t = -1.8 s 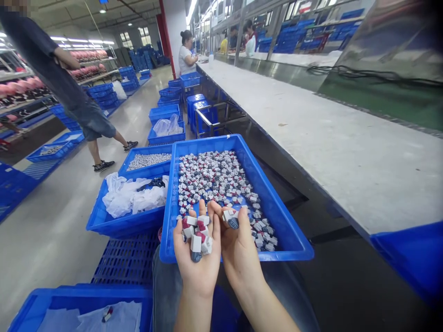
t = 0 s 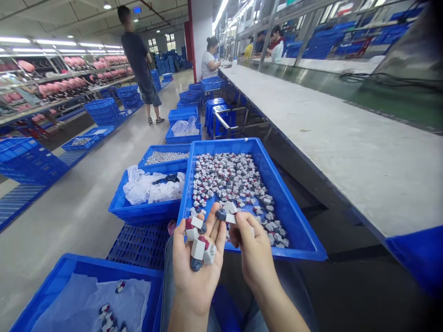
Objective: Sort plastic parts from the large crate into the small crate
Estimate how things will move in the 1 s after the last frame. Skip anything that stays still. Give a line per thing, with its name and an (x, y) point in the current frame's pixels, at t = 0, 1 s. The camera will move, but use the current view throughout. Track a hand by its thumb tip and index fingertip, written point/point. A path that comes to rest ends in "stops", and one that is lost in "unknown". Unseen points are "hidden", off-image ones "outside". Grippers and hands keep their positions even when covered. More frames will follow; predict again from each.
handful of white, red and grey plastic parts: (199, 242) (196, 259)
white and grey plastic part: (227, 214) (242, 224)
left hand: (188, 220)/(200, 217) (192, 223)/(194, 230)
right hand: (237, 213)/(235, 226) (249, 216)/(241, 219)

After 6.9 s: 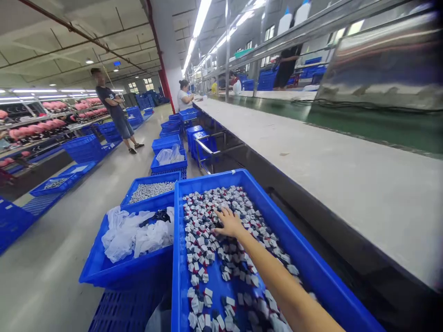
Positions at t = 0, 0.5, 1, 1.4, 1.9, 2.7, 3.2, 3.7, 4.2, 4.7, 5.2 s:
handful of white, red and grey plastic parts: hidden hidden (238, 259) (236, 316) (227, 312) outside outside outside outside outside outside
right hand: (215, 232)/(216, 212) (214, 242)/(213, 228) (228, 260)/(225, 249) (222, 324)/(220, 287) outside/(237, 322) outside outside outside/(240, 319) outside/(251, 320) outside/(235, 310) (257, 293)/(237, 293)

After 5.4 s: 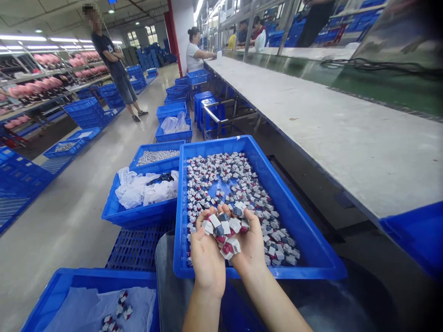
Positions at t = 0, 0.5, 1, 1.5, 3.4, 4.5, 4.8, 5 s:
handful of white, red and grey plastic parts: (226, 230) (223, 231) (224, 233) (224, 231) (209, 225) (204, 237) (204, 239) (208, 241)
small bunch of white, red and grey plastic parts: hidden hidden hidden hidden (283, 254) (228, 295) (234, 299) (242, 298)
left hand: (202, 224)/(206, 210) (213, 220)/(210, 215) (203, 225)/(208, 215) (202, 222)/(212, 214) (191, 221)/(201, 212) (187, 220)/(197, 211) (184, 223)/(196, 212) (188, 224)/(201, 212)
right hand: (245, 207)/(227, 207) (232, 211)/(228, 209) (241, 214)/(232, 215) (244, 208)/(239, 204) (252, 263)/(248, 250) (220, 293)/(214, 280) (225, 296)/(219, 285) (232, 294)/(228, 282)

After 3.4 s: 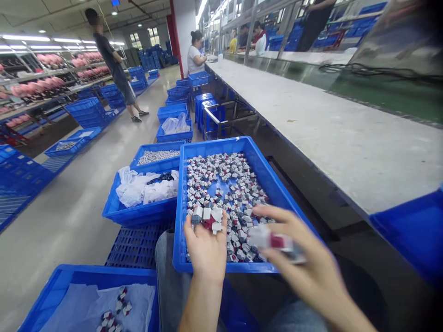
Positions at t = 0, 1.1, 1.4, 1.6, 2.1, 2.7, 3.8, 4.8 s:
handful of white, red and grey plastic parts: (208, 219) (203, 230) (203, 231) (207, 233) (216, 239) (225, 239) (253, 248) (249, 230)
small bunch of white, red and grey plastic parts: (276, 243) (225, 281) (231, 285) (238, 282) (248, 233) (262, 236) (276, 234) (261, 213)
left hand: (191, 215)/(201, 206) (188, 215)/(197, 206) (185, 217)/(196, 206) (189, 217)/(200, 206) (198, 223)/(207, 210) (203, 224)/(215, 212) unknown
right hand: (247, 251)/(244, 240) (218, 280)/(212, 268) (222, 283)/(216, 272) (229, 280)/(226, 268) (239, 243)/(233, 230) (254, 243)/(244, 235) (293, 233)/(265, 228) (272, 206)/(256, 206)

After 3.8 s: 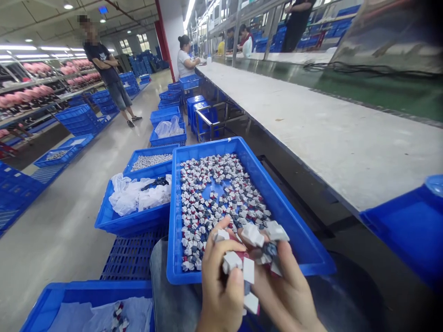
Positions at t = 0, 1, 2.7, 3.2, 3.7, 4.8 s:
handful of white, red and grey plastic parts: (242, 258) (239, 237) hidden hidden (163, 270) (161, 260)
small bunch of white, red and grey plastic parts: (264, 242) (250, 217) hidden hidden (193, 242) (184, 239)
right hand: (281, 240)/(254, 235) (261, 210)/(245, 210) unknown

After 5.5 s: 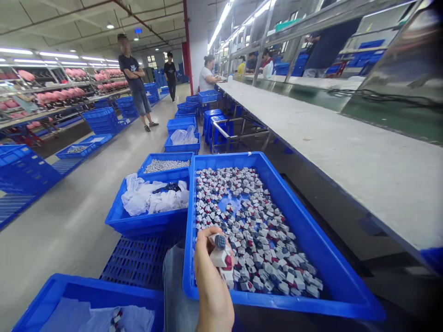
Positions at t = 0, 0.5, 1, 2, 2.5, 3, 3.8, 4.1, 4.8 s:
handful of white, red and grey plastic parts: (221, 258) (227, 256) (230, 253) outside outside hidden hidden hidden hidden
handful of white, red and grey plastic parts: hidden hidden hidden hidden hidden hidden hidden (235, 184) (235, 239)
left hand: (201, 230)/(218, 233) (194, 237)/(210, 232) (191, 249)/(209, 230) outside/(111, 315) outside outside (228, 178)/(222, 175) (233, 181)/(230, 181) (223, 231)/(235, 229)

